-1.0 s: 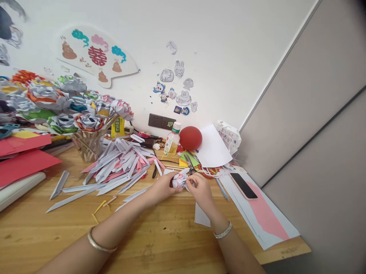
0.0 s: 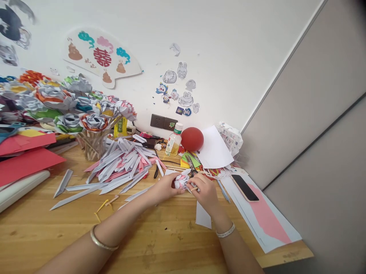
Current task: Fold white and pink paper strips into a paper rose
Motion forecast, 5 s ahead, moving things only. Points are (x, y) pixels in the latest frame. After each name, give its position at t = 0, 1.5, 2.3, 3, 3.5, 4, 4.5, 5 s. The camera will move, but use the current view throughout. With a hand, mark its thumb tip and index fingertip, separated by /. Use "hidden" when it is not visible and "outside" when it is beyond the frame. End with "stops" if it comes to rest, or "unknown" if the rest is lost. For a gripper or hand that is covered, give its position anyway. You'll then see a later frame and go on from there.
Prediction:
white and pink paper rose: (181, 182) (174, 171) (178, 182) (178, 181) (179, 181) (179, 181) (178, 179) (177, 178)
thin wooden stick: (194, 187) hidden (178, 167) stops
left hand: (186, 191)/(185, 180) (178, 179)/(175, 165) (176, 188)/(181, 174) (174, 186)/(180, 173) (174, 186)/(180, 172) (174, 186)/(182, 173) (178, 185)/(178, 171) (178, 184)/(177, 170)

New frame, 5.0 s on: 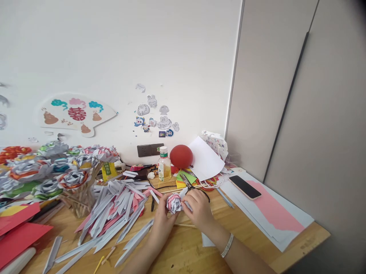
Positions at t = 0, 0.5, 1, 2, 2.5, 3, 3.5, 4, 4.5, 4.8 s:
right hand: (184, 201)/(183, 204) (184, 200)/(184, 205) (185, 202)/(182, 206) (180, 201)/(182, 200) (181, 201)/(183, 199) (186, 202)/(179, 200) (184, 201)/(179, 201) (184, 200)/(181, 204) (179, 204)/(177, 196) (179, 204)/(177, 197)

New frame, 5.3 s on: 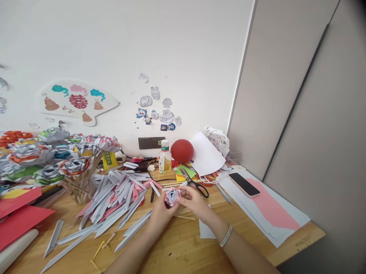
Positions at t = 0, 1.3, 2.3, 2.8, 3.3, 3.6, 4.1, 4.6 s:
right hand: (177, 199)/(177, 190) (180, 194)/(177, 191) (174, 206)/(175, 192) (178, 197)/(176, 190) (179, 198)/(175, 193) (179, 199)/(175, 192) (181, 197)/(177, 194) (180, 200)/(176, 192)

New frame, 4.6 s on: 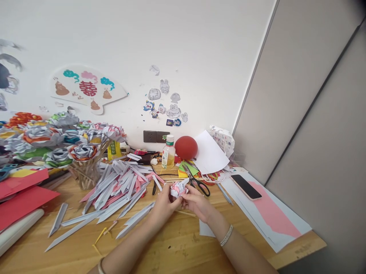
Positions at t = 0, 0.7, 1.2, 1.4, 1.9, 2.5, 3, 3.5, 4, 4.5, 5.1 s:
right hand: (183, 195)/(179, 187) (183, 191)/(180, 187) (183, 192)/(179, 186) (184, 193)/(179, 186) (185, 191)/(180, 187) (185, 191)/(180, 186) (186, 189)/(180, 185) (186, 189)/(180, 185) (182, 194)/(179, 187) (188, 187)/(181, 185) (185, 190)/(181, 185)

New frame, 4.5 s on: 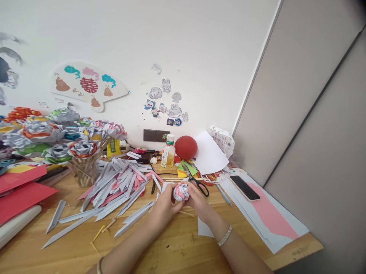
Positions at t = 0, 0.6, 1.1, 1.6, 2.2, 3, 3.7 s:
white and pink paper rose: (181, 193) (181, 193) (179, 191) (174, 186) (162, 181) (157, 177) (144, 175)
black-handled scissors: (194, 180) (194, 180) (194, 180) (194, 180) (192, 180) (206, 179) (206, 179)
left hand: (182, 200)/(181, 188) (182, 200)/(180, 187) (183, 198)/(179, 186) (180, 191)/(178, 182) (168, 184)/(163, 174) (159, 181)/(153, 167) (148, 172)/(143, 169)
right hand: (187, 187)/(180, 185) (185, 190)/(180, 184) (187, 186)/(180, 181) (183, 188)/(179, 179) (192, 187)/(190, 178) (203, 183)/(206, 182) (203, 184)/(206, 185)

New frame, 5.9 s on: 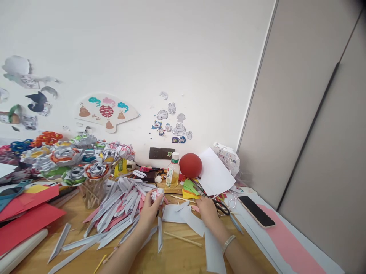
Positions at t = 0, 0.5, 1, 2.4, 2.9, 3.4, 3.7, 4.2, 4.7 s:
white and pink paper rose: (158, 195) (163, 198) (165, 197) (159, 196) (157, 195) (160, 198) (162, 199) (163, 194) (165, 198)
thin wooden stick: (186, 199) (186, 194) (182, 193) (196, 179) (186, 189) (181, 197) (185, 198) (182, 198) (183, 202)
left hand: (162, 193)/(159, 190) (165, 193)/(166, 193) (163, 194)/(167, 192) (155, 189)/(164, 192) (152, 189)/(162, 190) (156, 190)/(163, 192) (163, 195)/(166, 194) (169, 198)/(165, 186) (175, 207)/(168, 186)
right hand: (193, 205)/(197, 205) (191, 202)/(196, 198) (191, 201)/(192, 202) (198, 189)/(194, 186) (193, 193)/(191, 198) (195, 195)/(195, 198) (197, 195)/(198, 200) (191, 198)/(190, 205) (184, 203)/(182, 213)

